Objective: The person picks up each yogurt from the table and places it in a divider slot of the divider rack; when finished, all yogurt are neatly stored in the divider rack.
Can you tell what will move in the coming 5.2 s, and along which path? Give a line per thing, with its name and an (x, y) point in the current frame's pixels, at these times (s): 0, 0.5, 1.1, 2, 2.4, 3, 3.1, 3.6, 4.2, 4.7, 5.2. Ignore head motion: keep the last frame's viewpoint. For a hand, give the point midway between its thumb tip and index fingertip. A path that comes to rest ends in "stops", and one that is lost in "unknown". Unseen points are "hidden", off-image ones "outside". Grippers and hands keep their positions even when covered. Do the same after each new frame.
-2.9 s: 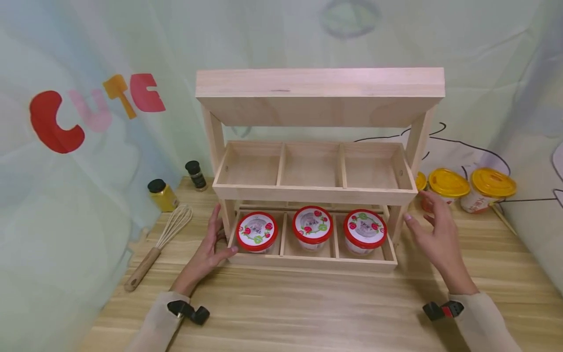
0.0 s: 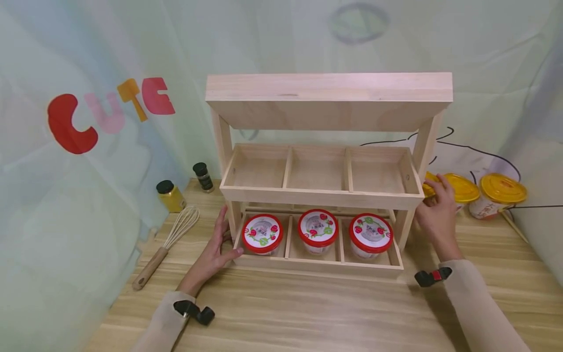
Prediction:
yogurt cup with yellow lid: (429, 188) (437, 182) (451, 179) (467, 170) (471, 166) (437, 157) (431, 156) (391, 158) (352, 158) (337, 155) (316, 150)
right hand: (405, 187) (417, 181) (438, 179) (458, 172) (462, 167) (433, 161) (425, 160) (386, 162) (349, 162) (334, 160) (312, 156)

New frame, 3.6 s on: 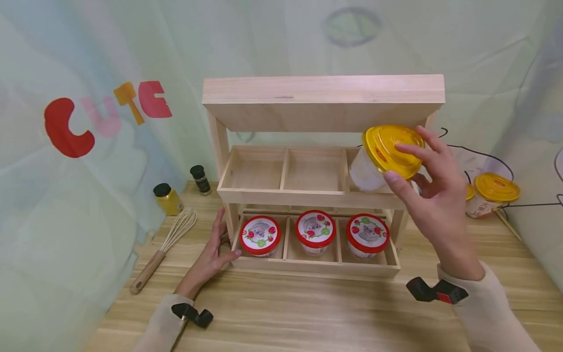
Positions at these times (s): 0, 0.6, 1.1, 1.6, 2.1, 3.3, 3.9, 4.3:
yogurt cup with yellow lid: (385, 158) (348, 158) (334, 156) (312, 151) (290, 151) (255, 159) (247, 161) (247, 161)
right hand: (381, 162) (345, 162) (330, 161) (309, 157) (284, 157) (243, 164) (240, 163) (266, 160)

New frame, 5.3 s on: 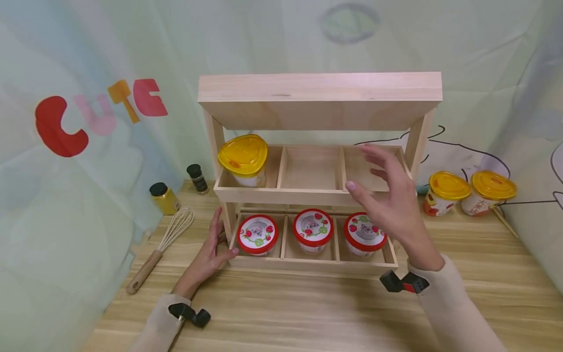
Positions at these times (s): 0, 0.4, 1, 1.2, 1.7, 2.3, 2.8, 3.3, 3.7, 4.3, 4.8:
yogurt cup with yellow lid: (445, 193) (445, 193) (445, 193) (445, 193) (445, 193) (445, 193) (443, 190) (443, 190) (442, 190) (444, 190) (449, 179)
right hand: (343, 167) (363, 169) (398, 168) (409, 168) (434, 169) (438, 179) (435, 180) (426, 185) (426, 187) (430, 187) (436, 177)

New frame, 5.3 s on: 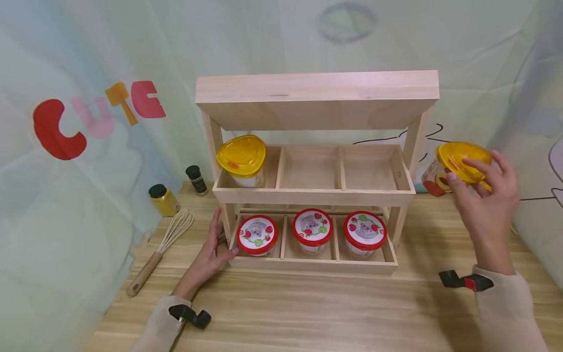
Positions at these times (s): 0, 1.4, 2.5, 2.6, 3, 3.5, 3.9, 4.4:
yogurt cup with yellow lid: (457, 168) (446, 154) (376, 146) (370, 147) (343, 152) (331, 155) (322, 158) (315, 160)
right hand: (445, 167) (443, 159) (374, 152) (369, 153) (342, 156) (326, 159) (317, 163) (311, 165)

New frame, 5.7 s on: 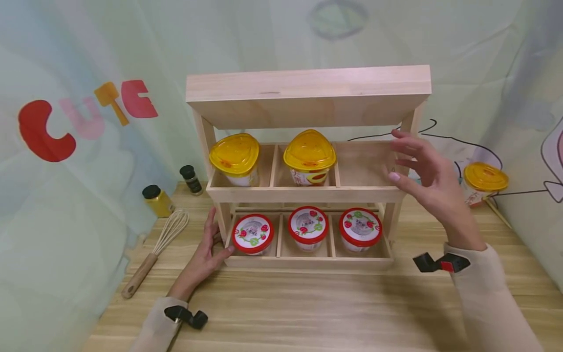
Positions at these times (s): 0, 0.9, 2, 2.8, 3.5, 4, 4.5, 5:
yogurt cup with yellow lid: (482, 183) (482, 183) (481, 185) (490, 174) (500, 162) (506, 145) (473, 145) (427, 150)
right hand: (379, 159) (443, 164) (471, 173) unknown

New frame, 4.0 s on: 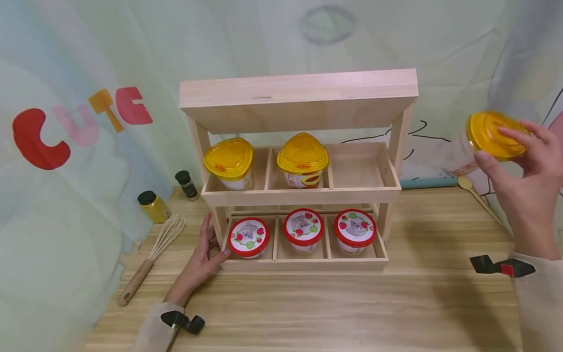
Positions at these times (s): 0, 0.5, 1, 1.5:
yogurt cup with yellow lid: (486, 144) (450, 144) (407, 149) (380, 148)
right hand: (473, 141) (444, 144) (401, 150) (374, 148)

